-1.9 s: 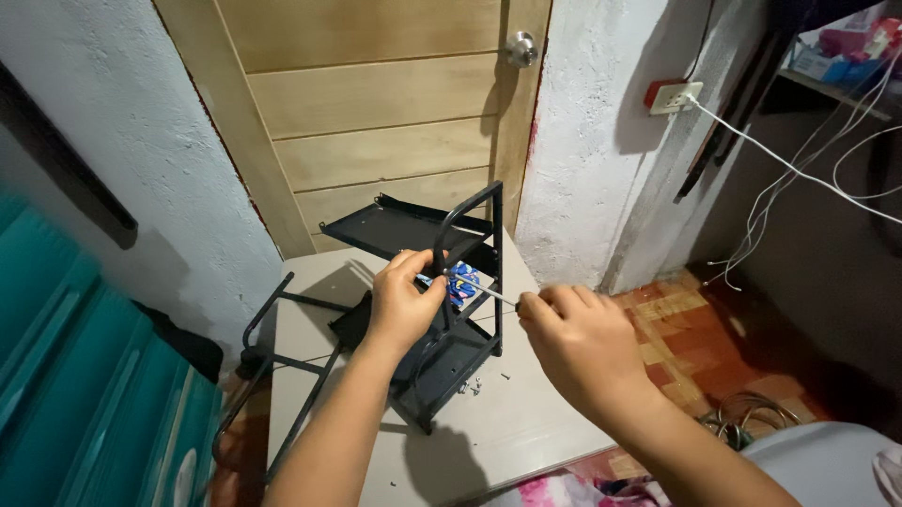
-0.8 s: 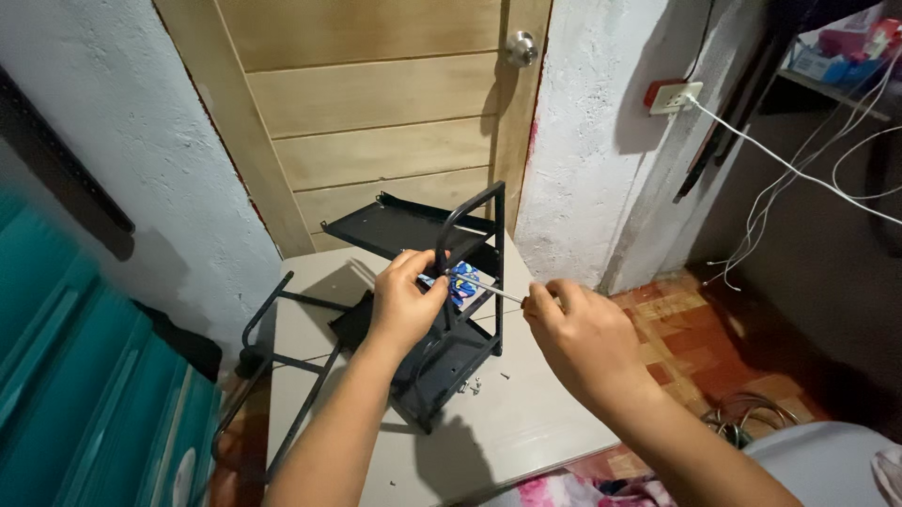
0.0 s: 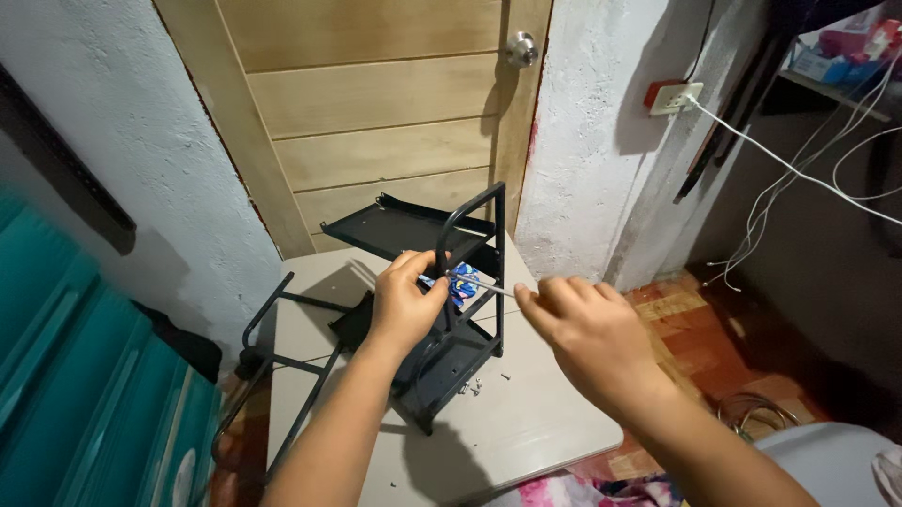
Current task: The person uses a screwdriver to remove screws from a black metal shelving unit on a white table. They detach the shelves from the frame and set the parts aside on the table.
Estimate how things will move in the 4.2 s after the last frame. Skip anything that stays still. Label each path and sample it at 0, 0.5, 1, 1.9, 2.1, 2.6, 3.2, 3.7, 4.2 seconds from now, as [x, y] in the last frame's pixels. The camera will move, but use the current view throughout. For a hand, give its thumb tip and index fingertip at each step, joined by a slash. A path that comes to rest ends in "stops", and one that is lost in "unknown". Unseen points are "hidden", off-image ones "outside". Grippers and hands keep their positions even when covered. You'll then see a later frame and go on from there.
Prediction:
orange-handled screwdriver: [510, 294] [516, 300] [516, 304] [526, 312] [535, 316] [520, 362] [494, 412] [479, 407] [481, 405]
right hand: [544, 314]/[520, 287] [544, 319]/[535, 288] [534, 330]/[534, 299] [546, 330]/[541, 307] [548, 336]/[550, 311] [541, 374]/[533, 359] [513, 402]/[505, 398] [496, 402]/[490, 400] [500, 380]/[494, 359]

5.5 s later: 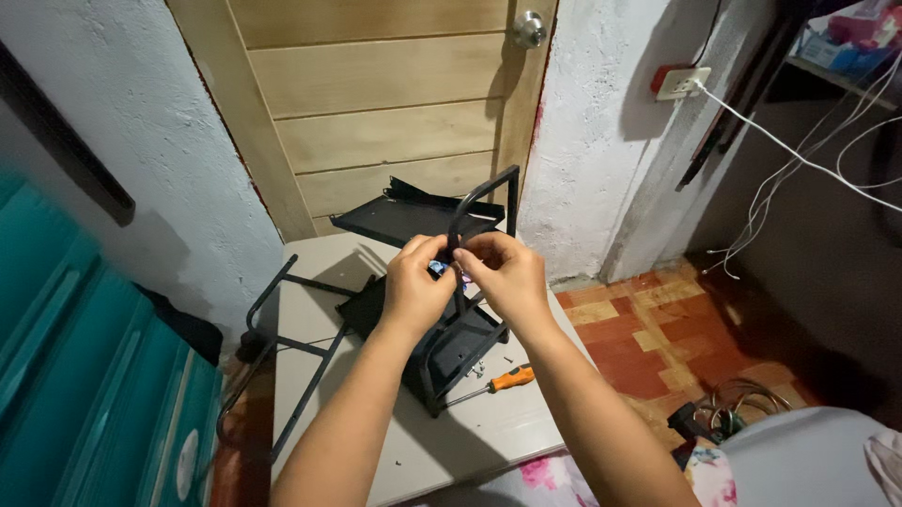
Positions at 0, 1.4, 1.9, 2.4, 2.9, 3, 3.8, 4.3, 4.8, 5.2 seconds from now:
small black metal shelf tray: [411, 220] [411, 220] [412, 220] [413, 222] [416, 223] [416, 221] [407, 240] [395, 248] [387, 244] [381, 240]
small metal screw: [457, 253] [457, 259] [458, 260] [482, 261] [467, 273] [466, 272] hidden hidden hidden hidden
left hand: [456, 262]/[453, 241] [457, 265]/[453, 241] [457, 265]/[451, 241] [456, 266]/[449, 240] [457, 267]/[450, 243] [457, 269]/[451, 245] [436, 266]/[437, 243] [415, 272]/[411, 248] [395, 284]/[387, 256] [391, 292]/[382, 263]
right hand: [461, 254]/[464, 251] [459, 261]/[467, 260] [458, 262]/[465, 259] [500, 262]/[502, 260] [475, 277]/[474, 274] [471, 277]/[471, 274] [471, 277]/[471, 274] [474, 273]/[475, 271] [481, 278]/[483, 272] [478, 284]/[487, 280]

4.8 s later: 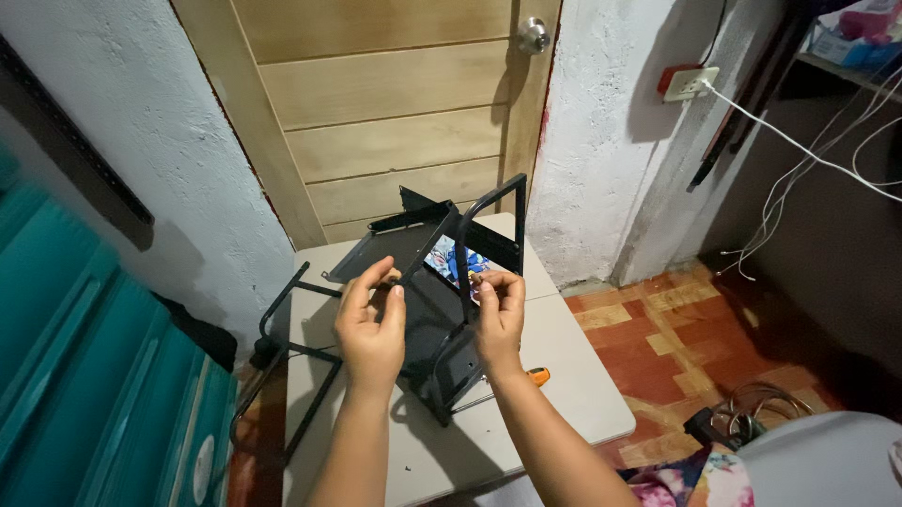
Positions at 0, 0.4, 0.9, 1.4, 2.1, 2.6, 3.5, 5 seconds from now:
small black metal shelf tray: [390, 252] [384, 248] [381, 240] [416, 234] [475, 236] [526, 232] [535, 221] [563, 232]
left hand: [399, 291]/[390, 264] [394, 299]/[385, 271] [418, 327]/[409, 300] [468, 361]/[475, 345] [500, 380]/[513, 357] [507, 389]/[517, 353] [474, 355]/[495, 343] [480, 367]/[494, 354]
right hand: [486, 284]/[488, 279] [482, 291]/[491, 287] [484, 286]/[472, 281] [512, 304]/[495, 296] [526, 327]/[508, 356] [544, 341]/[517, 349] [547, 334]/[519, 323] [578, 338]/[553, 329]

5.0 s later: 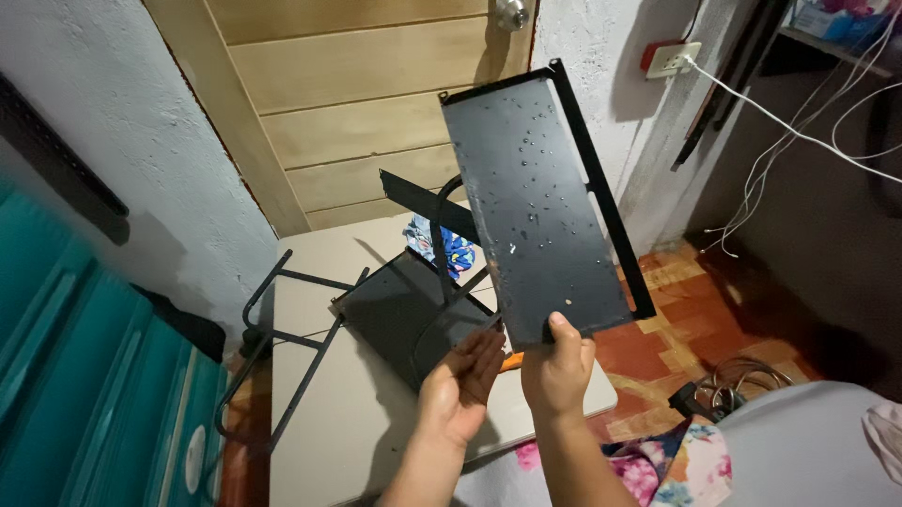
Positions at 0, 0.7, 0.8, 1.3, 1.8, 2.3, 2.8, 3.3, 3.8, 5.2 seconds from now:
small black metal shelf tray: [543, 211] [578, 231] [580, 233] [584, 242] [584, 243] [584, 242] [574, 238] [464, 246] [385, 249] [312, 292]
black metal rack frame with shelf: [435, 287] [435, 287] [435, 287] [435, 287] [435, 287] [435, 287] [435, 287] [435, 287] [435, 287] [450, 274]
left hand: [466, 350]/[480, 336] [472, 367]/[488, 350] [473, 368]/[488, 353] [477, 350]/[487, 349] [486, 372]/[486, 357] [494, 379]/[496, 372] [491, 348]/[497, 341] [444, 352]/[453, 330] [369, 342]/[386, 327] [297, 362]/[308, 348]
right hand: [559, 317]/[534, 309] [579, 326]/[561, 319] [583, 327]/[569, 314] [586, 330]/[569, 319] [586, 333]/[565, 326] [584, 334]/[565, 334] [580, 343]/[562, 327] [494, 368]/[492, 337] [490, 352]/[488, 307] [492, 264]/[468, 281]

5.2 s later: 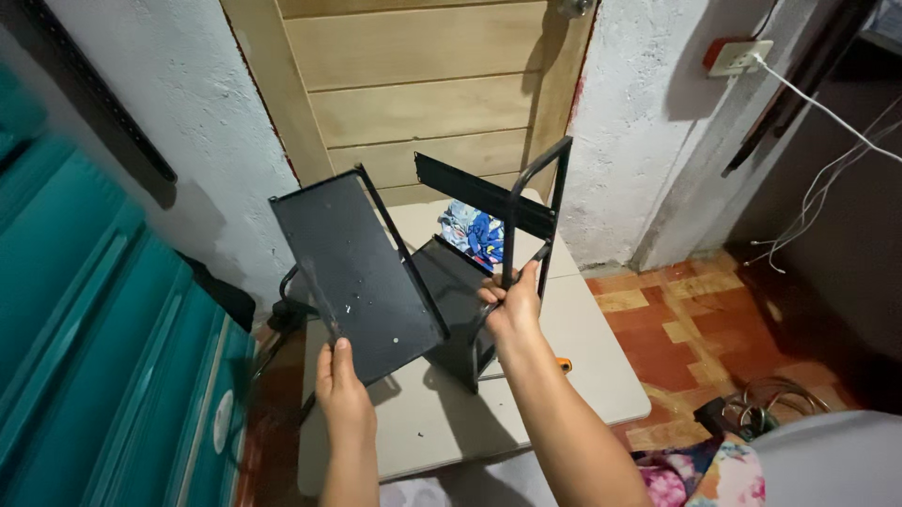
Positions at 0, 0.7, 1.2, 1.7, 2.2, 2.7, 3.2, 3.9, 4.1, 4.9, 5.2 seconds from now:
small black metal shelf tray: [357, 275] [362, 301] [359, 324] [351, 340] [347, 344] [360, 345] [403, 339] [406, 323] [381, 318] [362, 323] [386, 317]
black metal rack frame with shelf: [493, 268] [520, 238] [525, 236] [533, 232] [536, 226] [538, 223] [548, 226] [560, 228] [560, 229] [553, 231] [560, 229]
black tubular side frame: [293, 310] [293, 310] [293, 310] [293, 310] [293, 310] [317, 313] [340, 320] [338, 327] [329, 330] [319, 333] [346, 322]
left hand: [339, 344]/[349, 331] [333, 353]/[336, 347] [328, 367]/[333, 362] [318, 375]/[321, 372] [311, 366]/[316, 374] [314, 357]/[310, 364] [369, 350]/[362, 349] [374, 343]/[371, 344] [355, 352]/[353, 356] [339, 361]/[327, 349] [361, 352]/[354, 341]
right hand: [538, 261]/[512, 276] [576, 232]/[545, 254] [587, 227]/[554, 247] [602, 229]/[567, 248] [609, 226]/[575, 253] [609, 227]/[581, 250] [625, 223]/[593, 249] [637, 228]/[607, 251] [633, 225]/[604, 249] [627, 228]/[599, 250] [638, 230]/[608, 254]

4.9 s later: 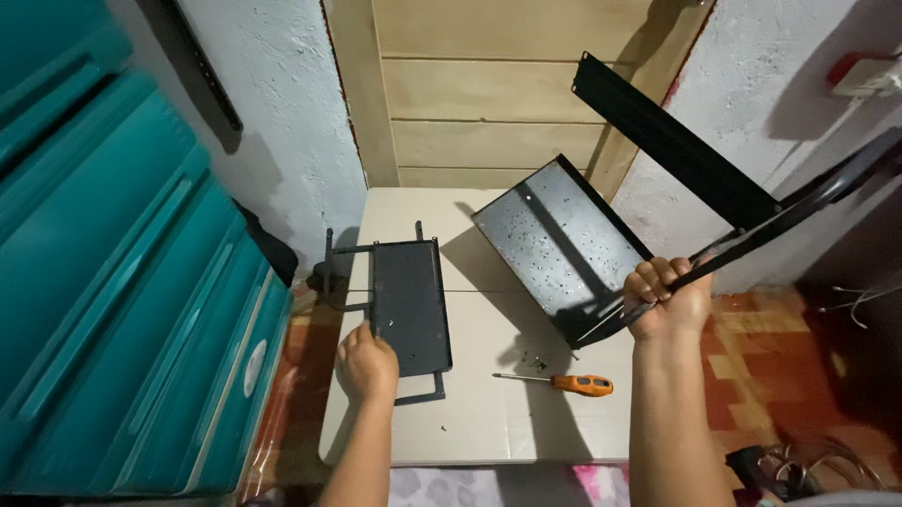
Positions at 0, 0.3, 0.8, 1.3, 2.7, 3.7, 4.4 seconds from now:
small black metal shelf tray: [410, 306] [436, 305] [467, 304] [483, 316] [483, 316] [472, 303] [573, 256]
black metal rack frame with shelf: [629, 246] [638, 246] [646, 237] [601, 238] [445, 253] [403, 251] [429, 237]
black tubular side frame: [362, 306] [390, 299] [419, 295] stops
left hand: [377, 337]/[367, 323] [400, 333]/[395, 320] [432, 327]/[419, 312] [458, 294]/[445, 285] [408, 336]/[405, 316] [382, 349]/[372, 328] [413, 333]/[411, 314]
right hand: [719, 258]/[684, 278] [731, 263]/[694, 285] [743, 271]/[713, 292] [697, 266]/[675, 292] [567, 274]/[542, 279] [509, 324]/[511, 317] [613, 286]/[613, 279]

